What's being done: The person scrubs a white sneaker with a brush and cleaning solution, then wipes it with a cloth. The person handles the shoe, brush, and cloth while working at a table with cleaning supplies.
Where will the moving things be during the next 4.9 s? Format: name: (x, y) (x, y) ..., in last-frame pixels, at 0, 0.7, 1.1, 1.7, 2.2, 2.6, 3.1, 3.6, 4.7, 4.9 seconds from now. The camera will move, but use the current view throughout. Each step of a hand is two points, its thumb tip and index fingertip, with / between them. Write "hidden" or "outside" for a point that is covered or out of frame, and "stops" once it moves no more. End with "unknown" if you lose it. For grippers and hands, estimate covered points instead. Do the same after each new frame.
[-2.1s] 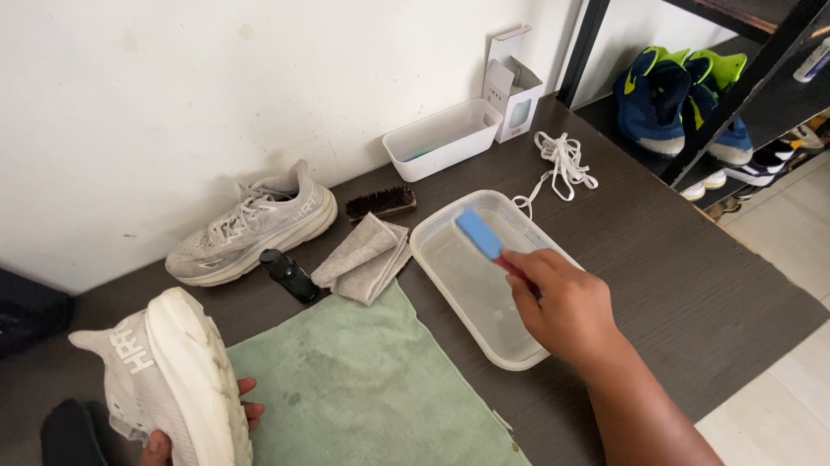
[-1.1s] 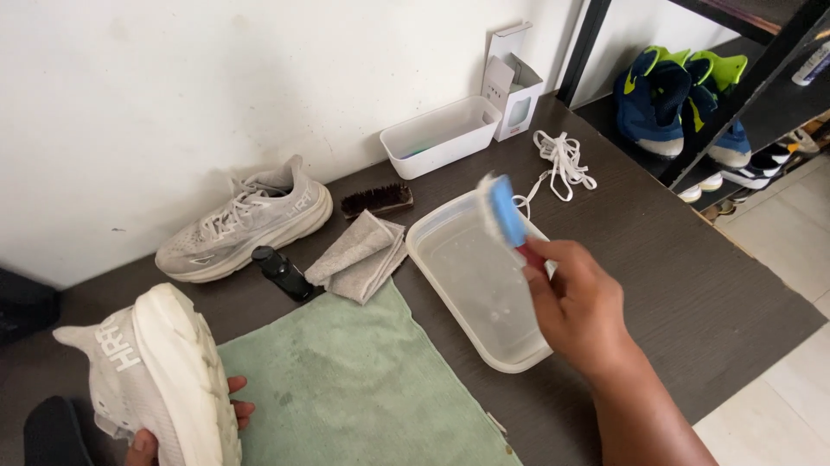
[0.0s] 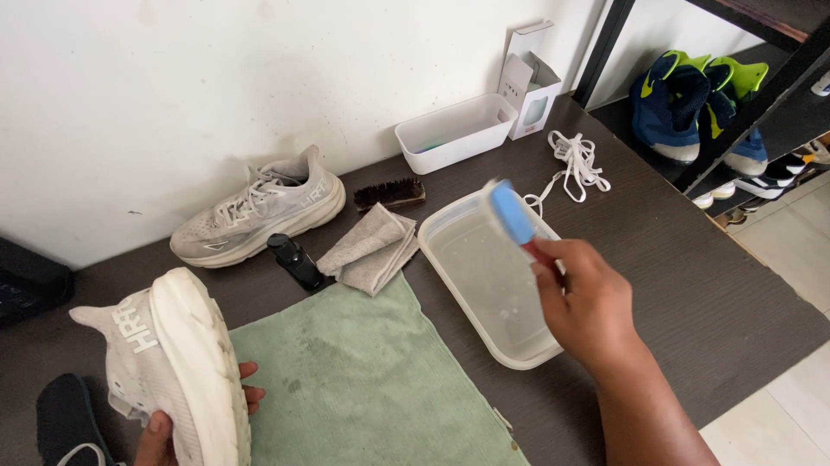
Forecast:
white unlaced sneaker: (178, 386) (179, 384) (178, 381) (188, 379) (172, 426) (224, 421) (256, 430) (263, 430) (268, 429) (256, 439)
blue and red scrub brush: (525, 237) (529, 237) (513, 255) (530, 245) (520, 246) (513, 253) (521, 248) (527, 262) (497, 251) (423, 294)
left hand: (153, 416)/(227, 364) (153, 416)/(226, 362) (154, 415)/(228, 363) (166, 418)/(224, 360) (113, 460)/(196, 355) (179, 407)/(249, 371) (219, 399)/(254, 385) (230, 408)/(281, 385) (245, 400)/(286, 389) (236, 399)/(277, 381)
right hand: (542, 270)/(537, 251) (545, 269)/(543, 251) (540, 274)/(528, 255) (535, 276)/(546, 240) (525, 281)/(533, 238) (527, 278)/(534, 236) (525, 280)/(533, 241) (534, 292)/(530, 267) (503, 287)/(502, 242) (441, 311)/(423, 289)

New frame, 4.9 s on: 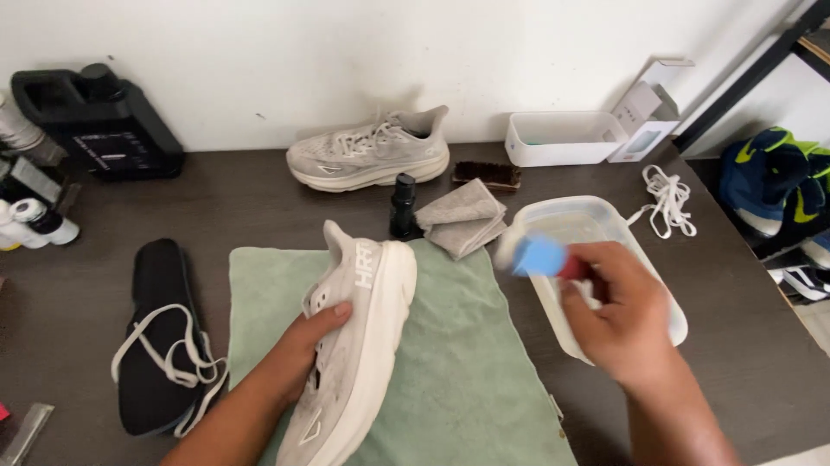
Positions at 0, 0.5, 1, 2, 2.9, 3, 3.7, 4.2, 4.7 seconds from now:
white unlaced sneaker: (348, 348) (330, 367) (337, 373) (329, 378) (342, 367) (329, 366) (324, 367) (325, 369) (334, 365)
blue and red scrub brush: (558, 263) (425, 312) (418, 314) (376, 396) (408, 300) (373, 384) (363, 386) (367, 420) (393, 312)
left hand: (346, 306)/(370, 306) (357, 316)/(372, 293) (355, 337)/(384, 276) (367, 331)/(376, 273) (359, 318)/(375, 262) (356, 314)/(364, 252) (350, 313)/(357, 242) (352, 318)/(361, 259) (353, 312)/(362, 247)
right hand: (570, 283)/(561, 258) (444, 305)/(427, 293) (401, 279)/(429, 278) (363, 327)/(383, 336) (397, 263)/(418, 283) (371, 340)/(394, 347) (369, 343)/(389, 352) (373, 344)/(383, 351) (398, 276)/(400, 296)

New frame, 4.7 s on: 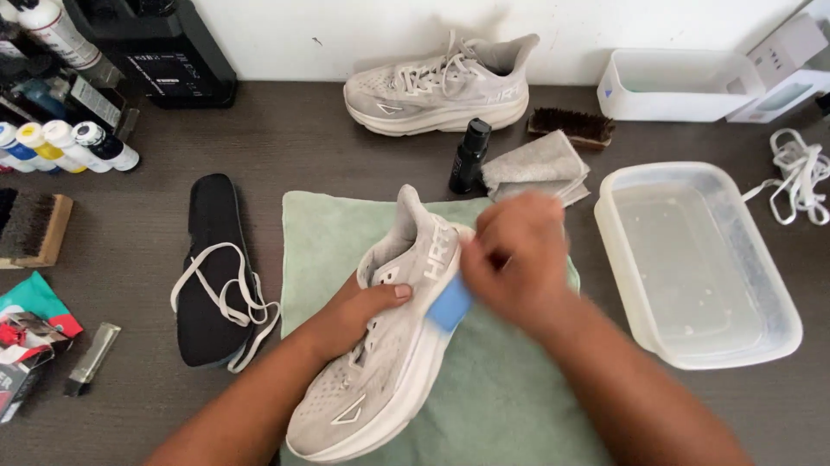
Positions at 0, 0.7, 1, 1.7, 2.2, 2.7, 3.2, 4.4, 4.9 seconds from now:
white unlaced sneaker: (386, 342) (385, 343) (378, 345) (374, 343) (377, 342) (365, 338) (380, 334) (375, 332) (370, 335)
blue and red scrub brush: (458, 294) (468, 277) (444, 316) (420, 350) (426, 341) (396, 441) (458, 282) (485, 295) (431, 348)
left hand: (413, 289)/(424, 212) (412, 295)/(438, 236) (405, 298)/(431, 241) (405, 297)/(419, 214) (406, 291)/(423, 219) (396, 290)/(415, 235) (404, 290)/(421, 213) (386, 292)/(411, 276) (391, 286)/(418, 254)
right hand: (467, 252)/(467, 276) (469, 245)/(482, 264) (445, 274)/(467, 294) (422, 295)/(438, 313) (442, 282)/(450, 301) (411, 344)/(428, 365) (471, 251)/(482, 275) (481, 245)/(500, 266) (432, 294)/(443, 315)

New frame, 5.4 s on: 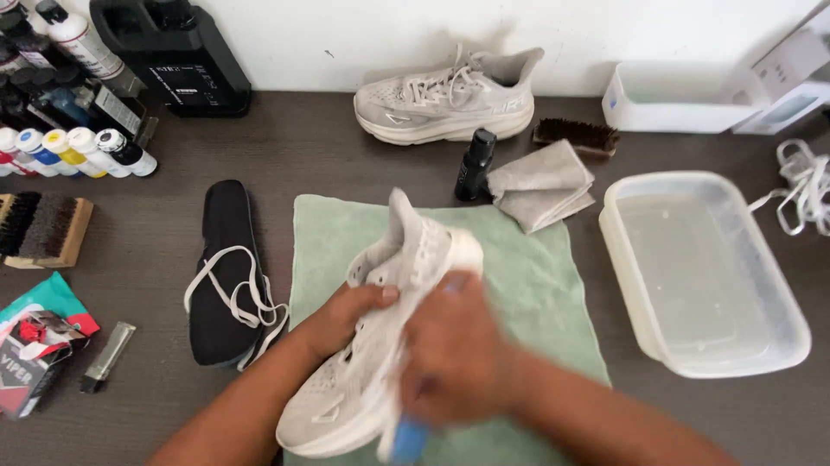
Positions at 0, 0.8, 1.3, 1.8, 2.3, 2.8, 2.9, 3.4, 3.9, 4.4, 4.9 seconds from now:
white unlaced sneaker: (375, 339) (383, 338) (378, 334) (370, 342) (387, 346) (375, 343) (366, 342) (372, 340) (375, 342) (358, 345) (372, 336)
blue and red scrub brush: (410, 428) (465, 316) (452, 327) (425, 418) (491, 294) (466, 323) (424, 412) (472, 320) (468, 310) (421, 427) (467, 329)
left hand: (395, 288)/(416, 287) (394, 305)/(419, 290) (383, 291)/(412, 304) (379, 296)/(404, 312) (397, 306)/(425, 263) (381, 304)/(402, 316) (377, 305)/(400, 307) (375, 299)/(404, 317) (375, 311)/(405, 315) (374, 306)/(400, 315) (373, 312)/(404, 307)
right hand: (410, 343)/(422, 353) (467, 274)/(478, 289) (462, 279)/(464, 296) (433, 346)/(431, 341) (502, 253)/(517, 273) (475, 278)/(479, 285) (439, 329)/(448, 339) (481, 266)/(509, 280) (476, 271)/(491, 287) (431, 348)/(439, 355) (466, 280)/(497, 296)

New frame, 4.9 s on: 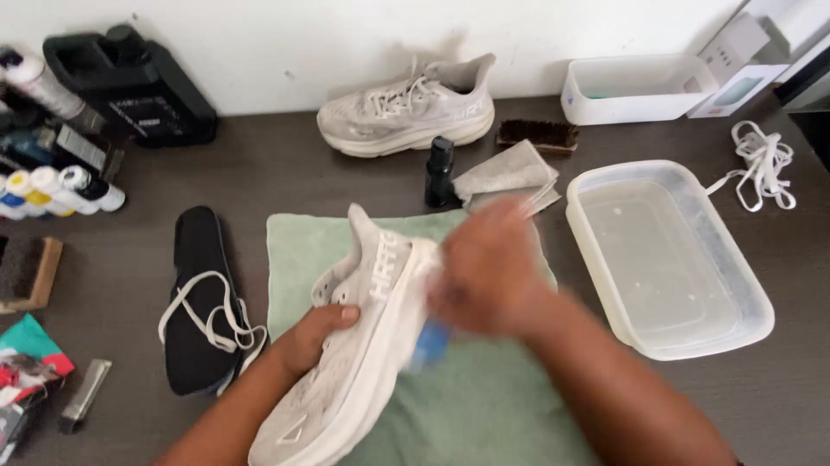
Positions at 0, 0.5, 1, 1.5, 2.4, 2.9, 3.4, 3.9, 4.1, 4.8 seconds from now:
white unlaced sneaker: (353, 349) (353, 347) (341, 358) (350, 353) (371, 370) (353, 369) (368, 366) (368, 369) (360, 361) (347, 359)
blue and red scrub brush: (433, 335) (446, 316) (395, 429) (426, 350) (452, 298) (409, 418) (451, 304) (459, 299) (425, 381) (409, 416)
left hand: (352, 326)/(384, 318) (351, 322)/(385, 324) (355, 325)/(383, 328) (355, 320)/(389, 321) (381, 335)/(400, 249) (373, 332)/(398, 257) (380, 333)/(407, 256) (377, 340)/(403, 280) (370, 333)/(398, 267) (357, 326)/(383, 300)
right hand: (429, 287)/(460, 300) (444, 264)/(474, 276) (396, 346)/(415, 354) (433, 269)/(455, 288) (443, 248)/(451, 271) (406, 342)/(416, 347) (455, 251)/(474, 271) (462, 241)/(473, 263) (417, 302)/(435, 310) (419, 325)/(437, 341)

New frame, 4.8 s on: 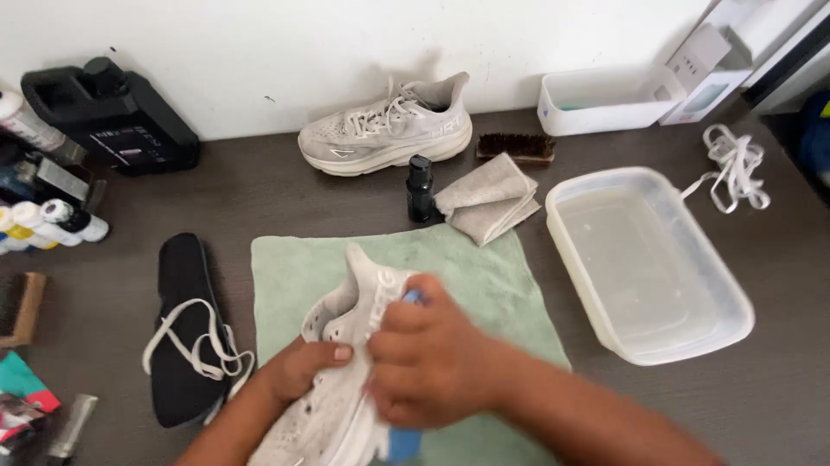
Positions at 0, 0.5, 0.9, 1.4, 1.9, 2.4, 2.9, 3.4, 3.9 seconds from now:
white unlaced sneaker: (341, 382) (352, 378) (350, 367) (343, 363) (347, 377) (340, 368) (343, 376) stops
blue and red scrub brush: (403, 436) (438, 330) (446, 309) (429, 338) (442, 311) (395, 392) (398, 421) (441, 297) (430, 318)
left hand: (349, 347)/(375, 319) (353, 346)/(380, 322) (347, 349)/(377, 325) (338, 339)/(371, 335) (352, 340)/(375, 277) (346, 338)/(374, 297) (344, 340)/(375, 334) (349, 339)/(383, 336) (349, 337)/(381, 327)
right hand: (409, 344)/(426, 359) (429, 276)/(460, 294) (441, 256)/(465, 276) (427, 289)/(453, 303) (450, 253)/(477, 273) (395, 327)/(414, 343) (402, 325)/(419, 337) (442, 249)/(462, 267) (432, 265)/(452, 280)

